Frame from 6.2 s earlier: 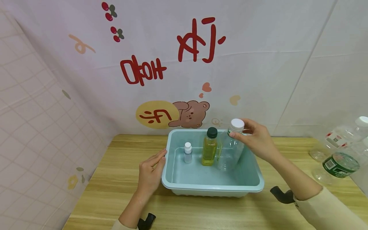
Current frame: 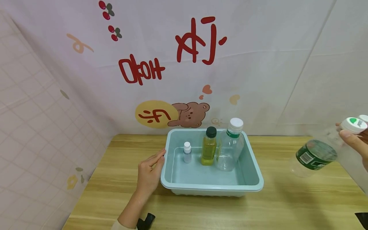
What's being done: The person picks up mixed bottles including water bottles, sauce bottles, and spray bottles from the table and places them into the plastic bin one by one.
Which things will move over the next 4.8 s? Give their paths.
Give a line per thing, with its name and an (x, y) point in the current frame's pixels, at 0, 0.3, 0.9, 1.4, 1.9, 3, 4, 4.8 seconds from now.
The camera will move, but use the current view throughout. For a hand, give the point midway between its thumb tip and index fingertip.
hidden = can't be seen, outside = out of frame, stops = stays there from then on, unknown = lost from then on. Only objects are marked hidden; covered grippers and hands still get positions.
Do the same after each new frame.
green-label water bottle: hidden (314, 148) (305, 143) (291, 140) (265, 140) (213, 155) (189, 160) (187, 161)

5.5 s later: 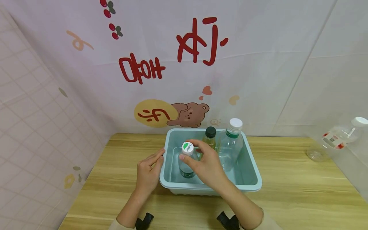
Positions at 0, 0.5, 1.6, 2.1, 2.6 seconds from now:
right hand: (183, 151) (188, 149) (240, 143) (278, 146) (314, 133)

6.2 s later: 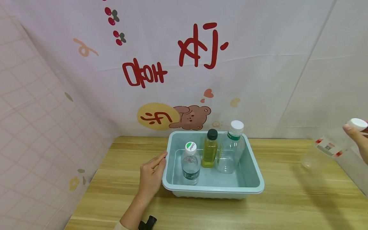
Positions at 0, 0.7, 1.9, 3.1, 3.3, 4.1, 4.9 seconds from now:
clear bottle with red and white label: hidden (316, 148) (290, 143) (232, 156) (228, 160) (224, 164) (227, 165)

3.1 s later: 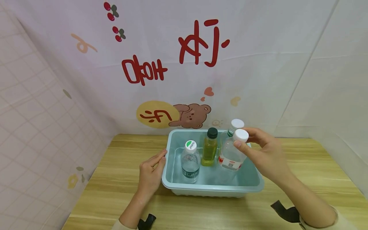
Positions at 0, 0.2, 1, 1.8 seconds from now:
clear bottle with red and white label: (232, 155) (228, 159) (224, 163) (227, 164)
right hand: (238, 139) (232, 143) (225, 149) (228, 149)

